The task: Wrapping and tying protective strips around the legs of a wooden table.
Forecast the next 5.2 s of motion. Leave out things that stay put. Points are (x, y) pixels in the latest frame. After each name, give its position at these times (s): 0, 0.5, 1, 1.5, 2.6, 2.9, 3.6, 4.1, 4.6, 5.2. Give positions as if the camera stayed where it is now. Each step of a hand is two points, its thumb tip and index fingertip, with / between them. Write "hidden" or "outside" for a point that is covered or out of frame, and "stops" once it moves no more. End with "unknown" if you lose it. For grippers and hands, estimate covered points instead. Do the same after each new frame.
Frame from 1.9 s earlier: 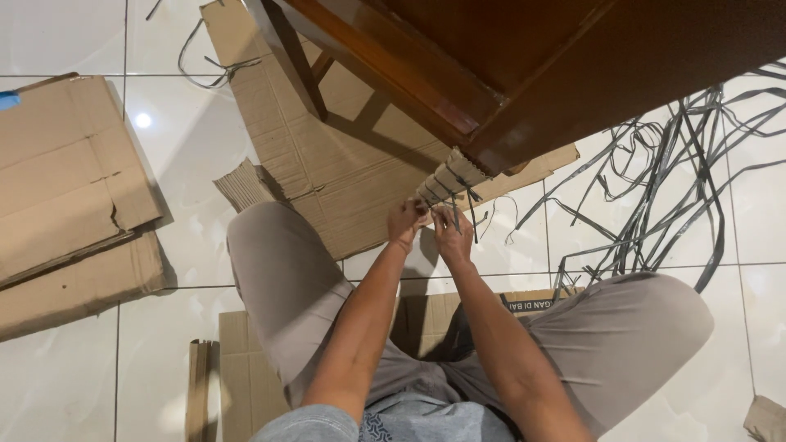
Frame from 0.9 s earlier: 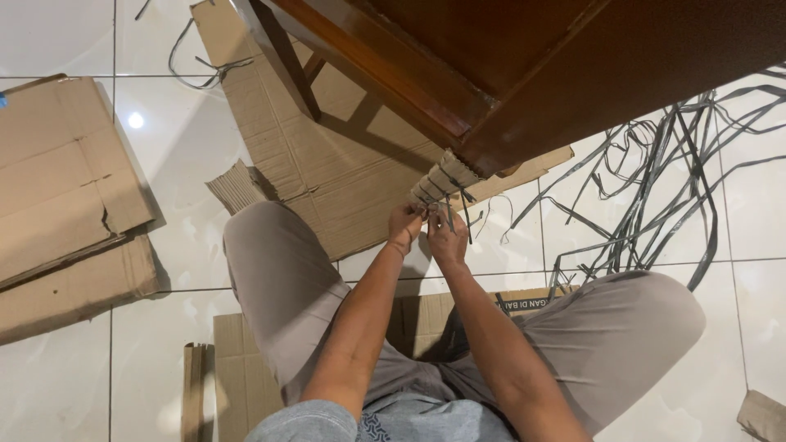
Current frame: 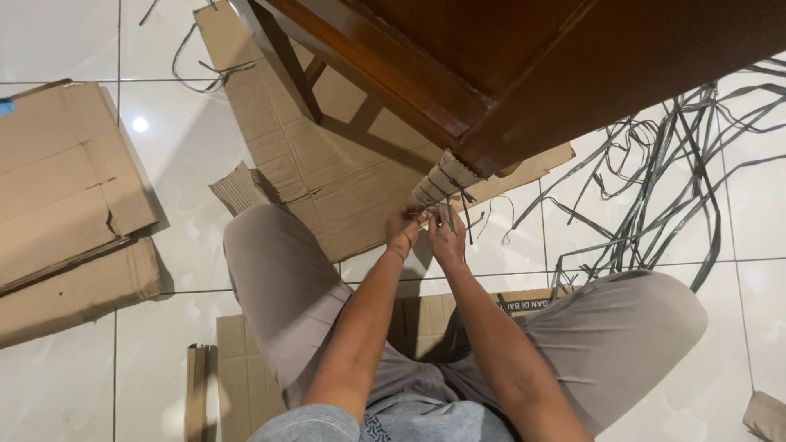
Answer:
brown wooden chair: (499, 61) (499, 61) (499, 61) (499, 61) (499, 61) (499, 61) (499, 61) (499, 61) (450, 14) outside
black plastic tie string: (426, 211) (425, 210) (426, 205) (428, 206) (425, 212) (425, 214) (414, 233) (414, 233) (414, 233) hidden
left hand: (427, 215)/(423, 211) (426, 214)/(425, 211) (422, 207)/(420, 208) (422, 204)/(418, 206) (427, 210)/(423, 213) (426, 215)/(425, 219) (401, 193)/(398, 182) (306, 70)/(291, 46) outside outside
right hand: (431, 213)/(430, 211) (428, 210)/(431, 211) (431, 216)/(436, 221) (430, 219)/(434, 225) (427, 225)/(427, 231) (423, 242)/(428, 244) (498, 185)/(498, 181) (525, 146)/(533, 93) (502, 167)/(488, 126) (537, 107)/(528, 56)

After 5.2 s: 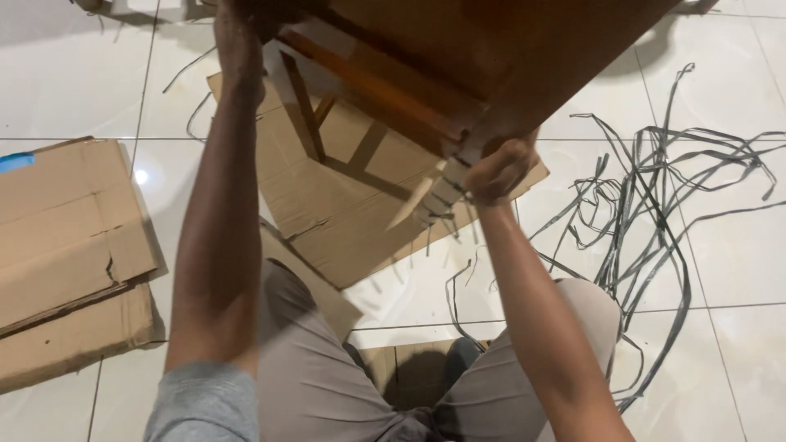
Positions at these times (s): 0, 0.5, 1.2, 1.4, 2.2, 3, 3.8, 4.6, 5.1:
brown wooden chair: (442, 61) (479, 72) (501, 79) (498, 81) (480, 77) (448, 83) stops
corrugated cardboard strip: (313, 285) (313, 285) (313, 285) (313, 285) (313, 285) (375, 307) (385, 232) (449, 212) (447, 212)
left hand: outside (327, 76)/(320, 54) (401, 167)/(380, 134) (401, 164)/(381, 132) (443, 191)/(447, 146) (415, 300)/(421, 295) (424, 241)/(431, 232) (443, 214)/(439, 193) (449, 228)/(453, 191)
right hand: (519, 146)/(510, 106) (636, 111)/(590, 109) (563, 125)/(607, 106) (547, 124)/(590, 116) (590, 89)/(574, 79) (456, 230)/(455, 235) (535, 205)/(496, 199) (468, 216)/(481, 195) (465, 225)/(469, 203)

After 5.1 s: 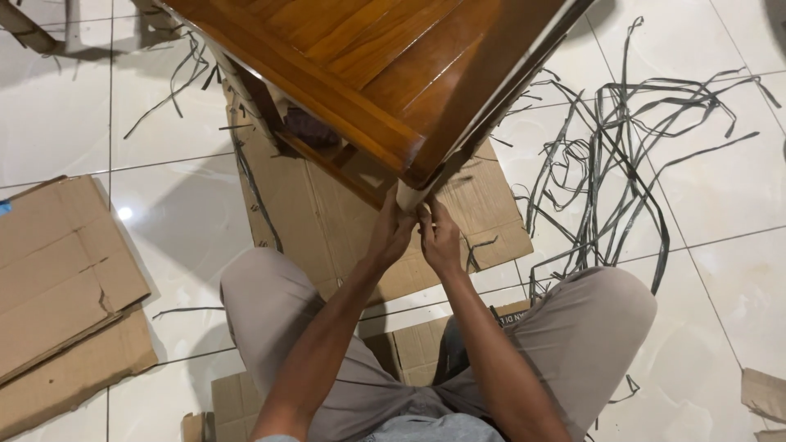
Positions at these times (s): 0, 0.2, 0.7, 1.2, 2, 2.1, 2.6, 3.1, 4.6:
corrugated cardboard strip: (410, 200) (408, 200) (399, 204) (382, 210) (396, 203) (404, 202) (401, 206) (395, 224) (408, 200)
black plastic tie string: hidden hidden (519, 206) (526, 215) (502, 222) (492, 222) (460, 223) (455, 238) (453, 198)
left hand: (412, 215)/(409, 179) (416, 219)/(410, 182) (417, 208)/(405, 196) (400, 210)/(382, 192) (413, 203)/(399, 189) (422, 200)/(414, 190) (424, 215)/(390, 178) (442, 246)/(428, 227) (423, 201)/(393, 169)
right hand: (427, 210)/(429, 188) (429, 209)/(424, 193) (455, 232)/(450, 233) (536, 223)/(542, 226) (494, 227)/(499, 216) (483, 233)/(487, 215) (462, 213)/(459, 215) (455, 220)/(450, 224) (453, 179)/(447, 180)

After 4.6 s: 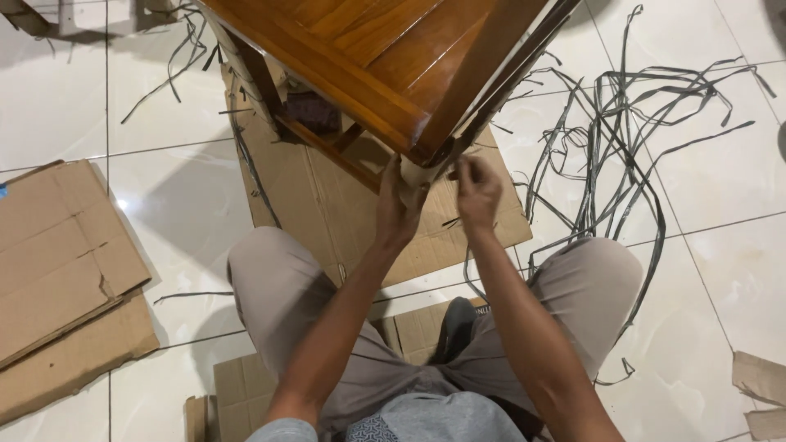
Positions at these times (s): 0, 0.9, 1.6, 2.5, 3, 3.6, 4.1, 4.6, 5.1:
black plastic tie string: (459, 178) (433, 180) (400, 182) (411, 197) (413, 191) stops
left hand: (430, 181)/(400, 150) (398, 156)/(410, 150) (399, 184)/(401, 181) (411, 202)/(407, 205) (415, 206)/(410, 203) (405, 205)/(409, 206) (402, 206)/(403, 202) (409, 193)/(408, 192) (396, 178)/(406, 190)
right hand: (459, 161)/(453, 162) (393, 185)/(421, 166) (402, 171)/(426, 157) (416, 212)/(411, 218) (424, 190)/(422, 193) (418, 190)/(414, 194) (419, 195)/(415, 191) (424, 196)/(419, 196) (419, 190)/(415, 191)

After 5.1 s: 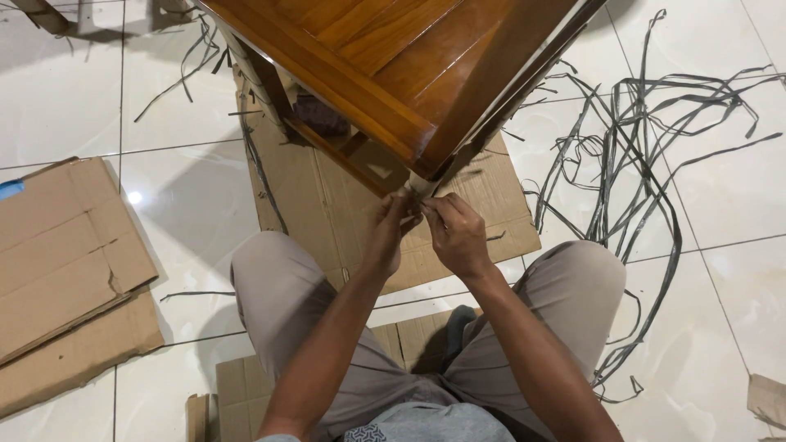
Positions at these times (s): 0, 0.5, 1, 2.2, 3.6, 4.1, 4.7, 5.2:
left hand: (404, 191)/(414, 203) (415, 198)/(418, 200) (424, 208)/(419, 193) (408, 198)/(409, 202) stops
right hand: (427, 205)/(423, 205) (429, 198)/(431, 198) (429, 200)/(425, 202) (447, 189)/(444, 189) (441, 202)/(445, 210) (437, 204)/(437, 202) (422, 207)/(414, 201) (421, 203)/(419, 196)

